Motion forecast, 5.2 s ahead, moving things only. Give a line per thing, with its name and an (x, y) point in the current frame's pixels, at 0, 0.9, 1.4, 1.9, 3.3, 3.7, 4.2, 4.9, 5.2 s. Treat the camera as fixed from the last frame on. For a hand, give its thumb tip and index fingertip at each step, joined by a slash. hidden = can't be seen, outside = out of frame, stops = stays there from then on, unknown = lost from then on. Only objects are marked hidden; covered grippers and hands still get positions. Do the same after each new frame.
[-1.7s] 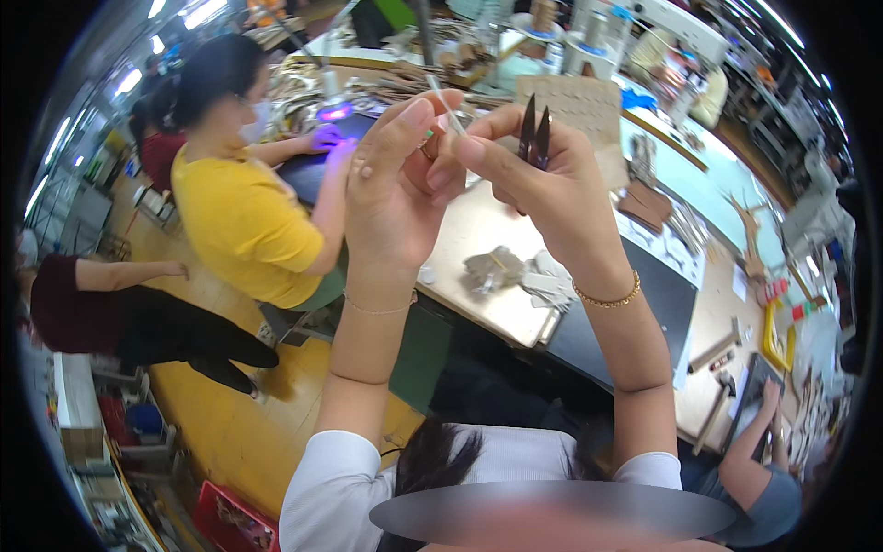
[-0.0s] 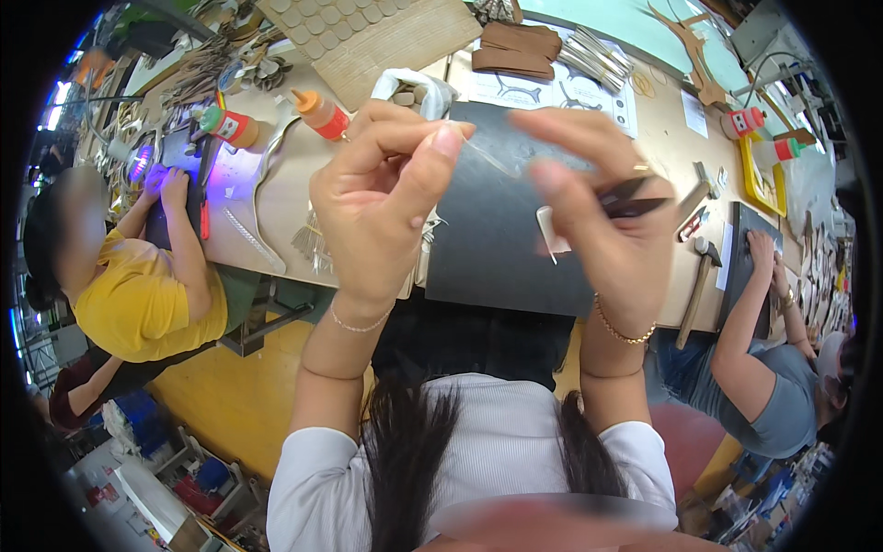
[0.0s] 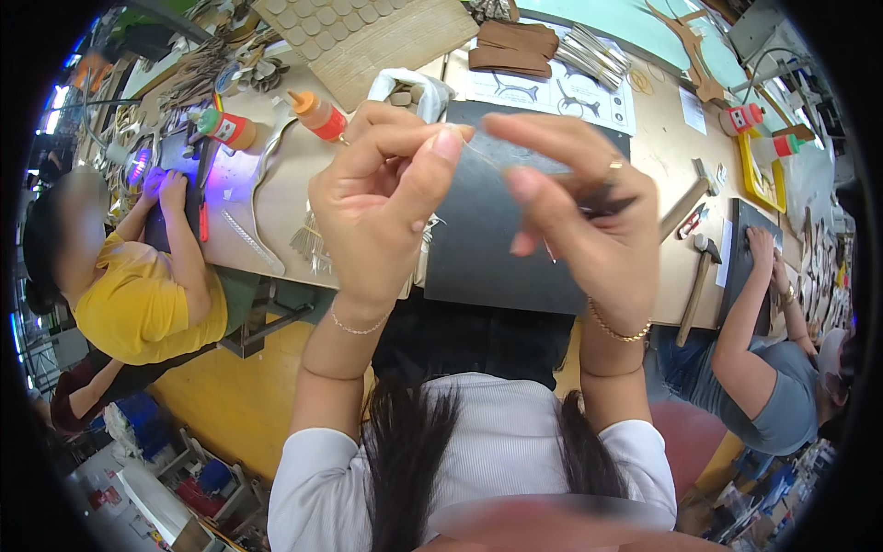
purple thread snips: (607, 200) (617, 211) (590, 217) (581, 205) (593, 233) (593, 233) (632, 246) (609, 208) (609, 208)
thin pale strip: (479, 153) (550, 195) hidden hidden hidden hidden hidden hidden hidden
cream leather tab with prongs: (554, 225) (554, 225) (547, 218) (550, 219) (555, 219) (555, 218) (555, 229) (534, 236) (482, 224)
left hand: (449, 140)/(455, 133) (535, 192)/(540, 179) (532, 253)/(544, 224) (532, 253)/(545, 224) (542, 247)/(565, 222) (539, 210)/(545, 186) (543, 222)/(544, 209) (527, 237)/(520, 222) (484, 220)/(483, 231)
right hand: (526, 169)/(515, 130) (558, 203)/(561, 193) (563, 215)/(560, 223) (560, 210)/(558, 224) (575, 236)/(580, 246) (574, 233)/(581, 245) (615, 247)/(632, 236) (541, 247)/(549, 229) (500, 243)/(506, 229)

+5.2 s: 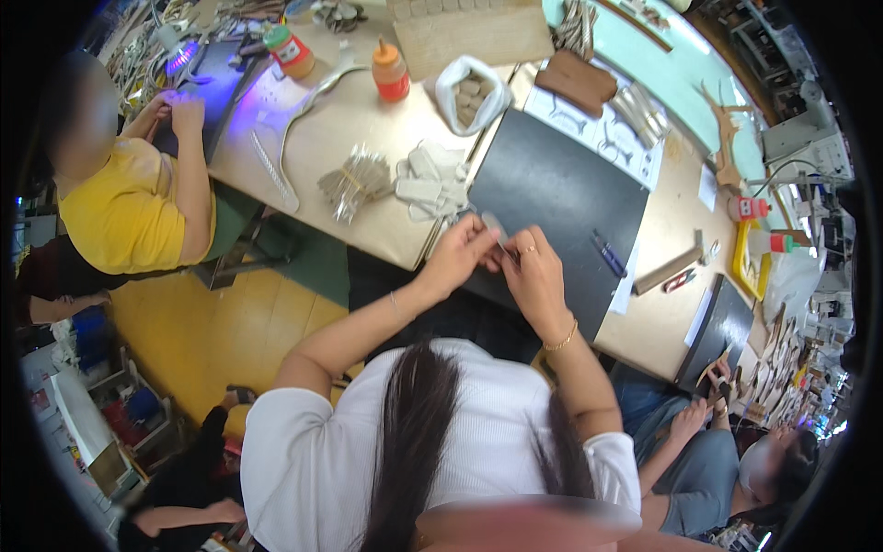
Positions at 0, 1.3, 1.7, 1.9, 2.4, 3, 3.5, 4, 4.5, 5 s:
cream leather tab with prongs: (494, 232) (396, 305) (434, 210) (433, 188) (430, 160) (437, 152) (460, 153) (451, 189) (465, 208) (481, 216)
tan oval pad: hidden hidden hidden hidden hidden (515, 22) (476, 155) (516, 190) (501, 212) (480, 220)
left hand: (495, 229)/(490, 239) (407, 317)/(393, 308) (433, 195)/(448, 197) (424, 181)/(439, 179) (418, 156)/(432, 153) (424, 151)/(435, 144) (460, 162)/(467, 144) (445, 190)/(455, 183) (469, 211)/(477, 187) (476, 224)/(481, 191)
right hand: (503, 254)/(514, 244) (502, 345)/(508, 342) (503, 62)/(508, 61) (505, 15)/(510, 14) (492, 20)/(502, 19) (512, 13)/(516, 17) (501, 161)/(498, 158) (532, 186)/(522, 193) (520, 216)/(510, 219) (500, 225)/(502, 220)

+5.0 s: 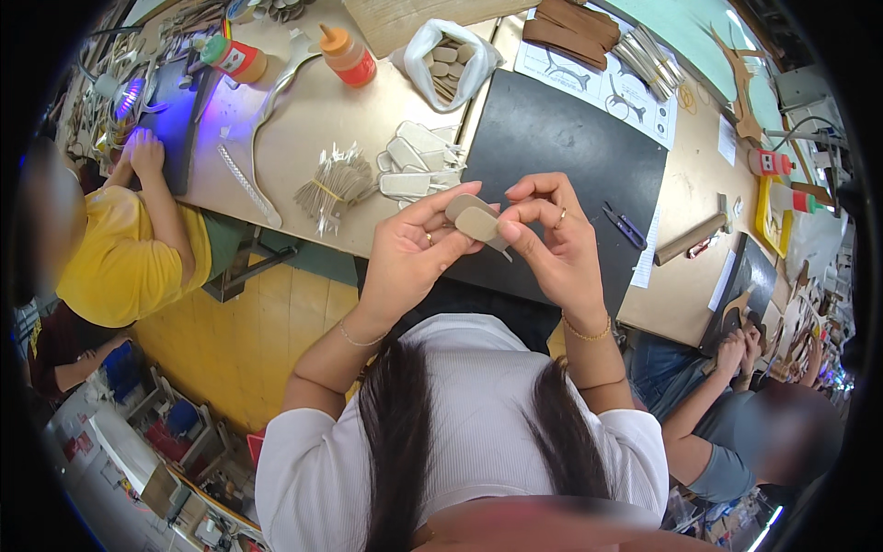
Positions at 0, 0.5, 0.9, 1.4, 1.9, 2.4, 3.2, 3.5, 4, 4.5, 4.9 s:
cream leather tab with prongs: (476, 219) (483, 226) (483, 228) (480, 231) (484, 232) (437, 251) (445, 213) (436, 135) (427, 129) stops
tan oval pad: (476, 224) (473, 217) (472, 217) (471, 223) (472, 223) (421, 242) (428, 205) (423, 174) (414, 121) stops
pile of cream leather tabs: (421, 161) (421, 161) (421, 161) (421, 161) (421, 161) (421, 161) (459, 146) (528, 156) (540, 174) stops
left hand: (472, 229)/(474, 184) (475, 240)/(478, 187) (471, 242)/(476, 190) (465, 222)/(477, 196) (467, 227)/(454, 178) (422, 238)/(429, 231) (425, 201)/(430, 193) (422, 122)/(415, 99) (507, 186)/(489, 140) (519, 193)/(517, 160) (523, 194)/(523, 168)
right hand: (500, 227)/(502, 219) (497, 223)/(501, 217) (497, 222)/(501, 219) (494, 228)/(499, 226) (483, 235)/(495, 203) (419, 167)/(441, 120) (472, 170)/(484, 119) (553, 177)/(537, 146) (511, 118)/(516, 94) outside outside

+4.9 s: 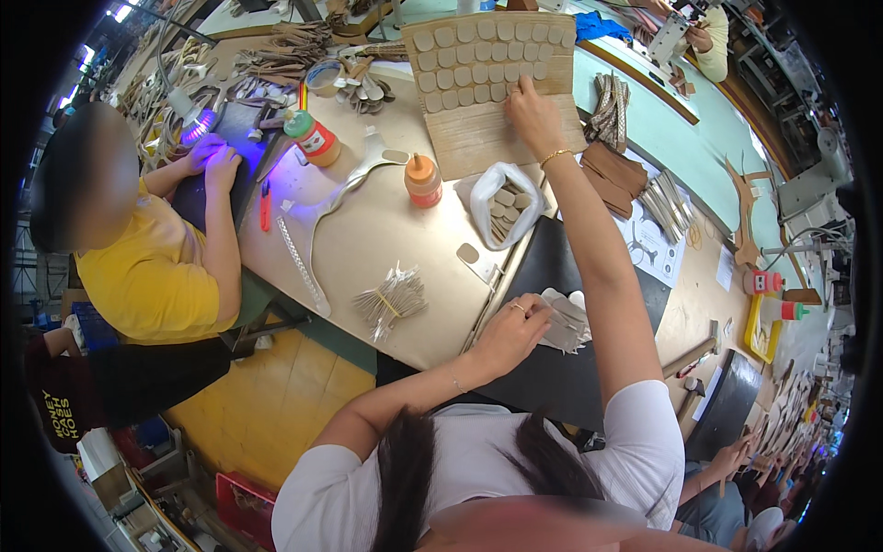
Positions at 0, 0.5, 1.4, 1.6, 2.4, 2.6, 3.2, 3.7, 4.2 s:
cream leather tab with prongs: hidden (544, 312) (516, 313) (517, 321) (526, 324) (523, 338) (527, 373) stops
tan oval pad: hidden (564, 166) (532, 337) (518, 346) (556, 333) (538, 356) (522, 369) stops
left hand: (546, 327)/(550, 306) (533, 318)/(532, 292) (496, 313)/(499, 292) (502, 331)/(510, 322) (502, 325)/(506, 309) (505, 345)/(509, 317) (509, 380)/(524, 347) stops
right hand: (509, 101)/(518, 97) (576, 155)/(576, 157) (538, 354)/(541, 353) (530, 362)/(531, 362) (557, 349)/(561, 345) (550, 365)/(553, 364) (540, 373)/(541, 381) (538, 376)/(541, 383) (532, 377)/(539, 381)

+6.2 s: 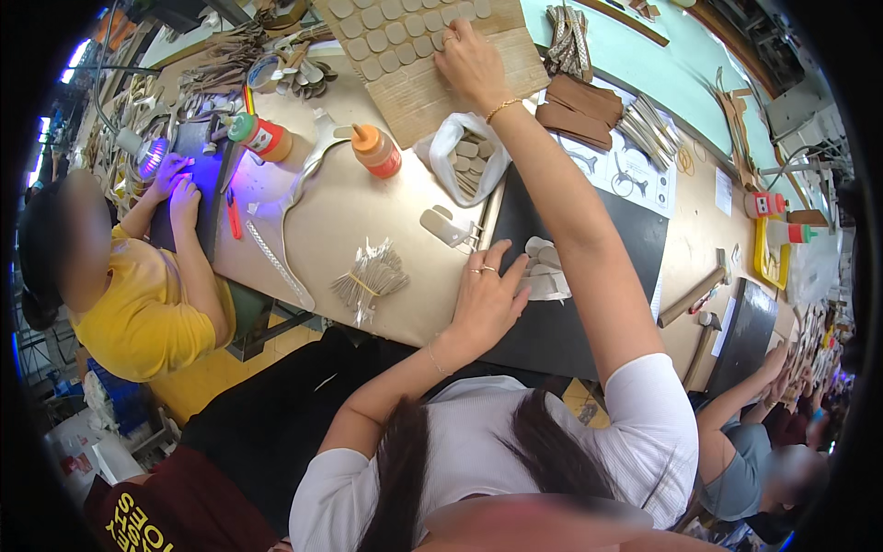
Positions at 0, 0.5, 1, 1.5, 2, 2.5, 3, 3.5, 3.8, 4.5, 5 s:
cream leather tab with prongs: hidden (527, 281) (537, 285) (531, 335) (538, 325) (538, 333) (537, 336) (537, 337) (538, 338) (528, 315) (447, 252)
tan oval pad: hidden hidden (548, 260) (520, 320) (521, 319) (521, 325) (521, 326) (521, 326) (520, 327) (510, 306) (472, 271)
left hand: (522, 288)/(522, 255) (528, 293)/(517, 259) (513, 291)/(511, 275) (505, 311)/(513, 296) (508, 323)/(522, 302) (512, 334)/(523, 308) (514, 335)/(519, 303) (515, 331)/(508, 293) (514, 330)/(504, 290) (500, 305)/(480, 268) (439, 232)/(434, 202)
right hand: (439, 50)/(448, 44) (473, 44)/(473, 45) (566, 264)/(563, 261) (543, 326)/(544, 326) (545, 325)/(540, 320) (543, 327)/(542, 321) (542, 329)/(541, 324) (542, 329)/(551, 311) (544, 331)/(557, 290) (530, 314)/(546, 267) (450, 102)/(454, 90)

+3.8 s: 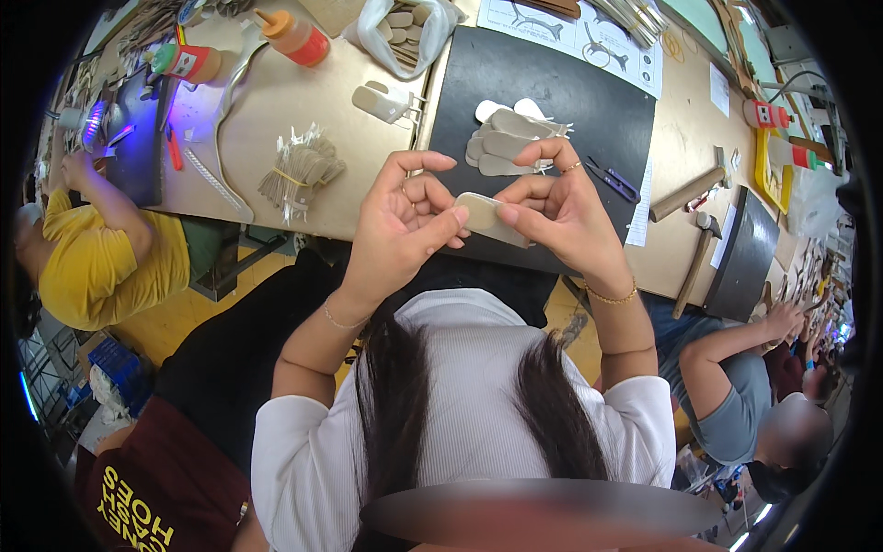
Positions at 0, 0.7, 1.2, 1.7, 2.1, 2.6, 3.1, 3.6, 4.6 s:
cream leather tab with prongs: (494, 219) (481, 193) (385, 136) stops
tan oval pad: (476, 213) (464, 190) (416, 152) (372, 122) stops
cream leather tab with prongs: hidden hidden hidden hidden (504, 152) (506, 153) (494, 173) (502, 201) (499, 222)
tan oval pad: hidden hidden hidden hidden hidden (512, 124) (504, 180) (488, 195) (483, 214)
left hand: (463, 211)/(447, 163) (446, 184)/(417, 143) (377, 116)/(368, 85) (460, 158)/(459, 124) (494, 167)/(480, 142) (474, 155)/(471, 147) (462, 153)/(459, 147) (465, 204)/(477, 165) (469, 224)/(477, 182)
right hand: (501, 211)/(517, 162) (484, 192)/(502, 137) outside outside outside (532, 124)/(534, 125) (529, 184)/(532, 181) (517, 197)/(517, 196) (512, 215)/(518, 214)

